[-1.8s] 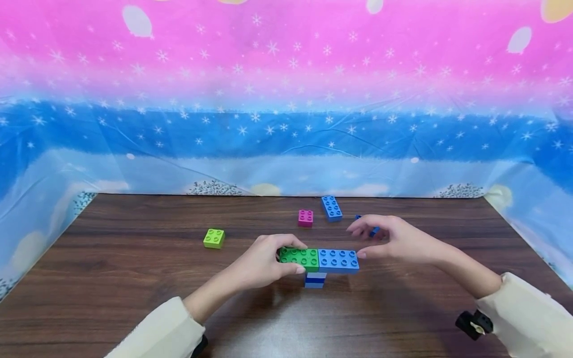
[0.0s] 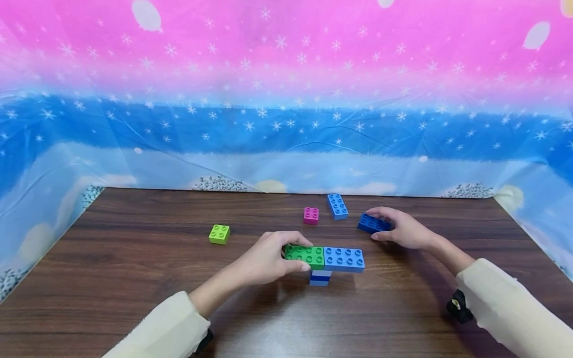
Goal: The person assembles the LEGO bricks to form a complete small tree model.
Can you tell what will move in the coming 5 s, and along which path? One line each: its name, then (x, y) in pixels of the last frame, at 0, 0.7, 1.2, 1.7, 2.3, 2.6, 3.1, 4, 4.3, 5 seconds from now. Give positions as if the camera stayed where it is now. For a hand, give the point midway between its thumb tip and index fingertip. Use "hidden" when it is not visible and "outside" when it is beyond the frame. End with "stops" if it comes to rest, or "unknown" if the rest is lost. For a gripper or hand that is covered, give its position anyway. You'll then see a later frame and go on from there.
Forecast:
dark blue 2x4 brick: (375, 225) (376, 229) (379, 230) (381, 229) (363, 235) (352, 241) (341, 247) (338, 250) stops
right hand: (360, 221) (362, 223) (365, 225) (366, 226) (349, 232) (338, 237) (328, 245) (322, 247) stops

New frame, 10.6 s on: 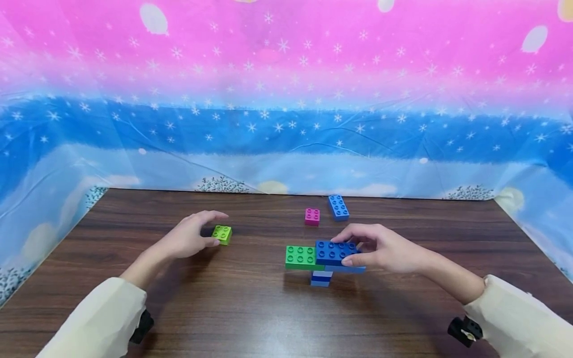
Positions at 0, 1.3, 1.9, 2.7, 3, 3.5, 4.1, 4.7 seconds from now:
lime green 2x2 brick: (222, 235) (262, 236) (299, 249) (306, 251) stops
left hand: (222, 226) (260, 234) (297, 247) (304, 248) stops
right hand: (331, 249) (331, 248) (331, 248) (330, 248) (330, 248) (331, 248) (333, 242) (341, 214)

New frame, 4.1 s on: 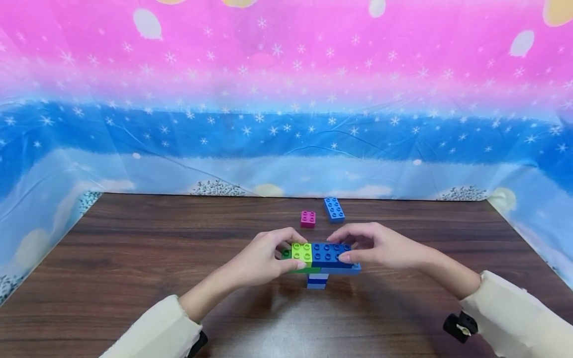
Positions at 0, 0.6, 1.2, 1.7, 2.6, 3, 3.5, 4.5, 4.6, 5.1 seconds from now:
light blue 2x4 brick: (334, 210) (334, 210) (334, 210) (334, 208) (343, 220) (347, 220) (332, 240) (325, 245) stops
left hand: (299, 252) (299, 252) (299, 251) (299, 251) (299, 251) (299, 251) (299, 251) (299, 250) (299, 249) (304, 241)
right hand: (328, 244) (336, 216) (327, 205) (323, 206) (341, 218) (347, 221) (334, 238) (324, 243) stops

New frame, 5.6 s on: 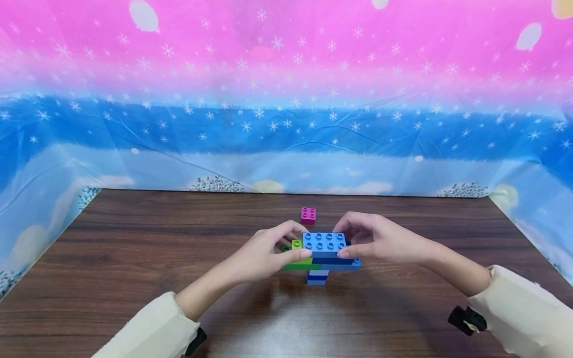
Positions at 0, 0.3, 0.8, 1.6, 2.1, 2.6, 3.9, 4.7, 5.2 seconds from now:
pink 2x2 brick: (308, 215) (308, 215) (308, 215) (308, 215) (308, 215) (308, 215) (290, 205) (327, 231) (326, 237)
left hand: (304, 242) (304, 242) (304, 243) (302, 243) (301, 234) (296, 204) (282, 206) (315, 227) (316, 235)

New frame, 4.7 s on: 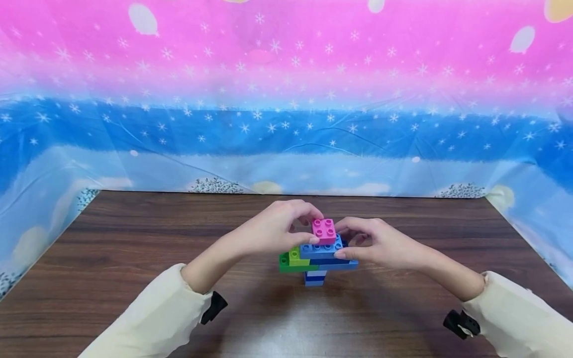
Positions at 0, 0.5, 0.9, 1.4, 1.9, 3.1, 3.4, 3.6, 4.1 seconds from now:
dark blue 2x4 brick: (329, 262) (329, 262) (329, 262) (329, 262) (329, 262) (329, 262) (329, 262) (329, 252) (323, 236)
lime green 2x2 brick: (296, 258) (296, 258) (296, 258) (296, 258) (296, 258) (296, 258) (296, 258) (298, 244) (301, 237)
light blue 2x4 brick: (321, 251) (321, 251) (321, 251) (321, 251) (321, 251) (321, 251) (321, 251) (320, 242) (315, 227)
pink 2x2 brick: (324, 231) (323, 237) (323, 238) (323, 238) (323, 238) (322, 237) (322, 237) (321, 227) (314, 217)
green and blue T-shaped brick tree base: (316, 268) (316, 268) (316, 268) (316, 268) (316, 268) (316, 268) (316, 267) (316, 261) (318, 250)
left hand: (313, 227) (314, 235) (316, 235) (316, 235) (317, 235) (305, 238) (294, 244) (290, 239) (291, 232)

